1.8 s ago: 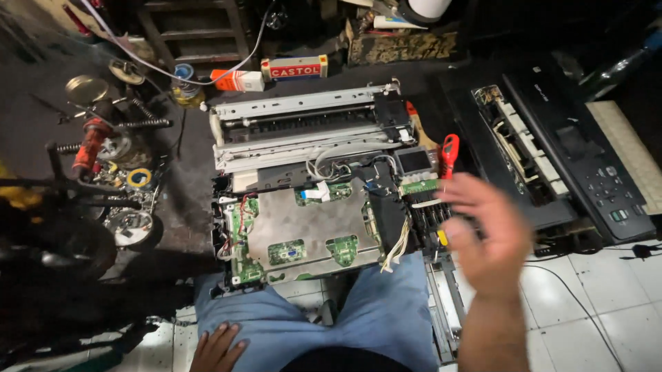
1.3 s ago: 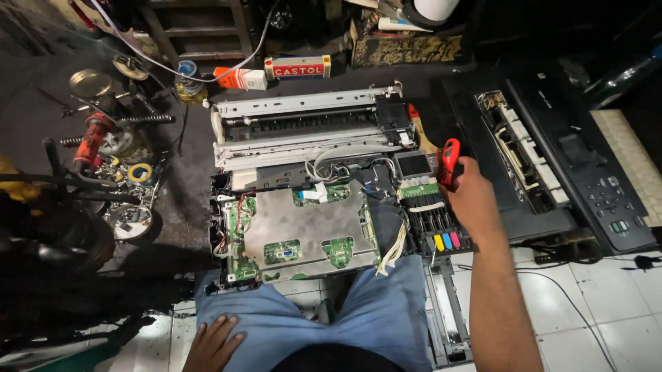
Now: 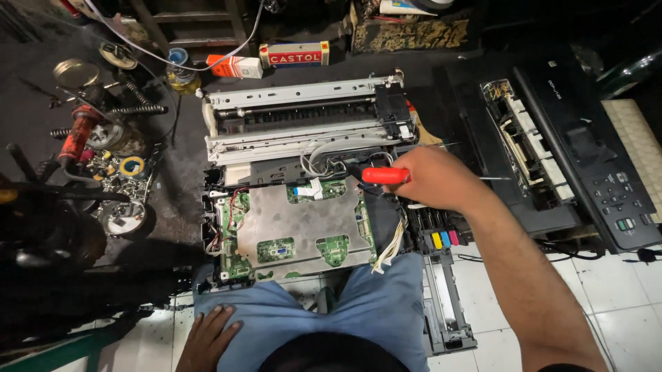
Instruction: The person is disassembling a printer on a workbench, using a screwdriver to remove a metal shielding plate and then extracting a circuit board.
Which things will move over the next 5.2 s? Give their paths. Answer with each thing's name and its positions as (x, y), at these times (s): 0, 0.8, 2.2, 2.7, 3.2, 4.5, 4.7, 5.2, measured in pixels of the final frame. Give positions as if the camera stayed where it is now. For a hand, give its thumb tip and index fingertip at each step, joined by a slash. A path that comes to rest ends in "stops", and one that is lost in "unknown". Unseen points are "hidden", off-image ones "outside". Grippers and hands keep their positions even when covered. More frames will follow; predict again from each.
red-handled screwdriver: (393, 176) (385, 170) hidden hidden hidden (536, 236) (490, 218) (471, 212)
left hand: (247, 369)/(241, 321) (243, 362)/(241, 322) (317, 312)/(318, 305) outside/(294, 358) (313, 302)/(310, 293) (324, 279)/(355, 283) (321, 272)/(359, 299) (321, 274)/(359, 302)
right hand: (398, 191)/(409, 195) (401, 178)/(393, 186) unknown

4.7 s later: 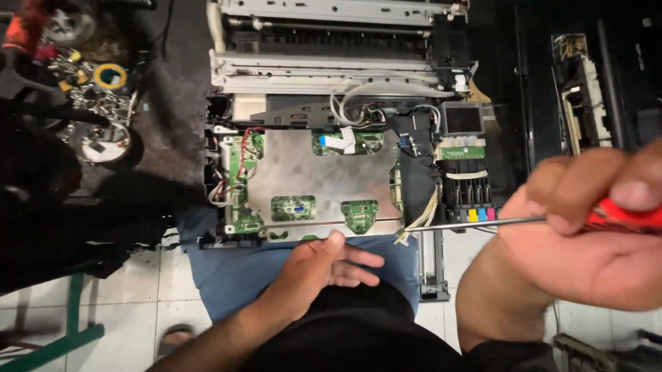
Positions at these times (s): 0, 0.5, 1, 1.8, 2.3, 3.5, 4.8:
red-handled screwdriver: (615, 217) (589, 204) (582, 275) (481, 261) (581, 271) (658, 183) (415, 185)
wooden paintbrush with red tip: (479, 93) (479, 93) (479, 93) (479, 93) (479, 93) (479, 93) (491, 61)
left hand: (339, 234)/(376, 266) (339, 236)/(375, 270) (340, 236)/(373, 272) (339, 235)/(373, 273) (339, 236)/(373, 273) (401, 276)/(413, 254) (448, 226)/(435, 218)
right hand: outside/(626, 195) (655, 214)/(592, 195) (639, 339)/(623, 301) outside/(614, 341) outside outside/(564, 123) (494, 111)/(493, 90)

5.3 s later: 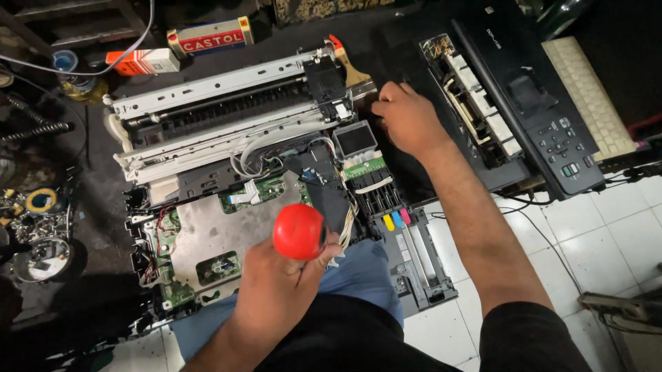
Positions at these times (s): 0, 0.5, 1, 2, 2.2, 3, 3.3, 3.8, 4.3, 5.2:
red-handled screwdriver: (300, 232) (365, 226) (324, 232) (351, 177) (323, 209) (380, 204) (351, 240) (354, 232) (368, 220) (320, 165)
metal tweezers: hidden (382, 111) (347, 153) (324, 172) (314, 171) (324, 173) (320, 173) (319, 174) (328, 177) (305, 152)
left hand: (339, 252)/(329, 243) (342, 247)/(335, 241) (315, 250)/(311, 265) (354, 242)/(331, 242) (329, 247)/(343, 222) (305, 245)/(312, 255) (304, 245)/(315, 253) (297, 250)/(312, 256) (310, 245)/(308, 246) (322, 254)/(309, 216)
right hand: (388, 119)/(376, 111) (383, 116)/(381, 113) (343, 164)/(335, 159) (361, 201)/(368, 126) (365, 206)/(324, 175) (450, 231)/(380, 167) (392, 176)/(332, 240) (401, 173)/(339, 216) (406, 225)/(370, 198) (364, 121)/(295, 138)

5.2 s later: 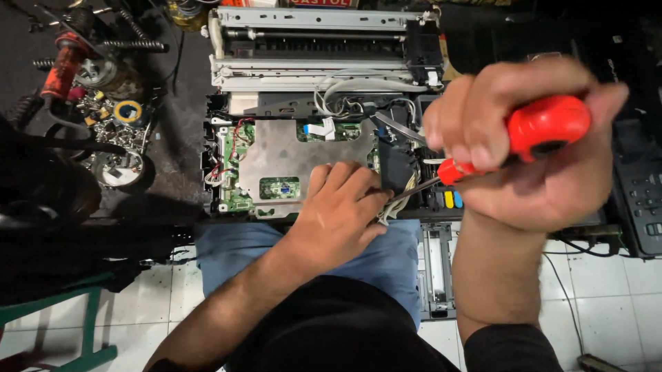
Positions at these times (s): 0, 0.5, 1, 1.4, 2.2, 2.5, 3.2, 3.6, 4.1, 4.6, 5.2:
red-handled screwdriver: (522, 136) (565, 169) (627, 196) (459, 126) (494, 149) (511, 162) (481, 155) (496, 153) (560, 172) (494, 186) (412, 219)
metal tweezers: (400, 129) (407, 131) (405, 131) (407, 131) (446, 131) (473, 135) (462, 132) (468, 135) (468, 135) hidden hidden
left hand: (381, 236)/(383, 195) (363, 202)/(367, 209) (374, 204)/(380, 210) (383, 218)/(383, 205) (378, 204)/(376, 208) (370, 210)/(377, 231) (364, 209)/(377, 213) (373, 191)/(382, 205) (371, 213)/(382, 230) (384, 193)/(393, 195) (331, 189)/(332, 211)
right hand: (614, 100)/(506, 101) (586, 146)/(572, 118) outside (424, 129)/(426, 103) (471, 143)/(469, 149) (494, 154)/(488, 162) (471, 149)/(469, 148) (477, 147)/(488, 129) (525, 148)/(531, 133) (460, 168)/(461, 162) (386, 216)/(387, 204)

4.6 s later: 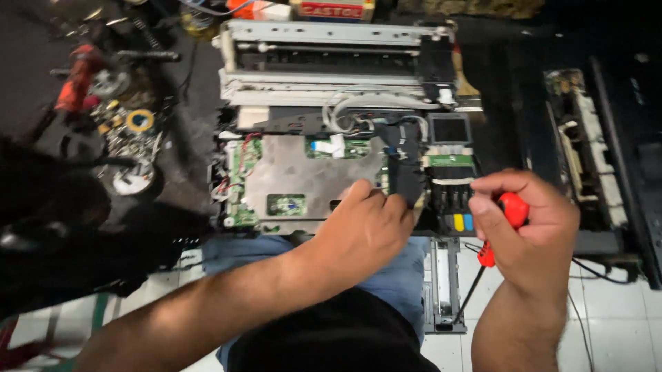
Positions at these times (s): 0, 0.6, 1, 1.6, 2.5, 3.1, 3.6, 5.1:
red-handled screwdriver: (508, 217) (421, 242) (420, 231) (389, 219) (436, 220) (440, 224) (419, 237) (428, 246)
left hand: (393, 214)/(402, 216) (339, 209)/(339, 232) (346, 213)/(349, 224) (358, 227)/(352, 221) (335, 223)/(337, 235) (330, 220)/(329, 231) (352, 217)/(350, 226) (295, 213)/(258, 167)
right hand: (473, 195)/(474, 190) (394, 237)/(396, 225) (397, 230)/(397, 228) (396, 228)/(401, 229) (410, 233)/(413, 231) (412, 229)/(414, 227) (397, 229)/(396, 223) (386, 250)/(397, 214)

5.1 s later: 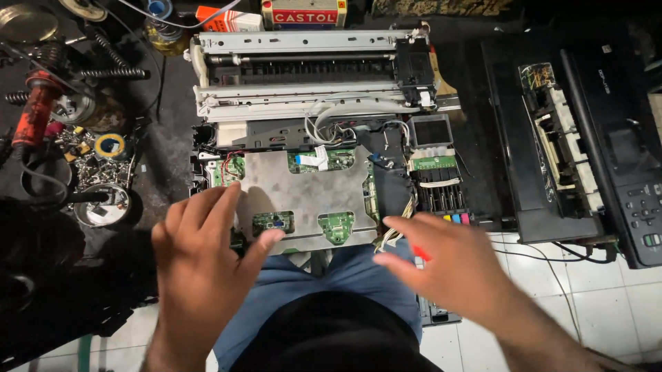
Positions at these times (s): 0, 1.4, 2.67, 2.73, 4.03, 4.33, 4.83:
red-handled screwdriver: (420, 253) (395, 255) hidden hidden hidden hidden (405, 157)
metal shielding plate: (305, 196) (322, 201) (630, 97) (628, 90) (598, 102) stops
left hand: (284, 234)/(241, 189) (312, 272)/(327, 167) (364, 353)/(374, 307) (360, 350)/(370, 307) (252, 310)/(251, 298) (255, 308)/(253, 297) (254, 306)/(257, 297)
right hand: (379, 261)/(387, 222) (368, 250)/(372, 222) (645, 141)/outside (624, 146)/(641, 122) unknown

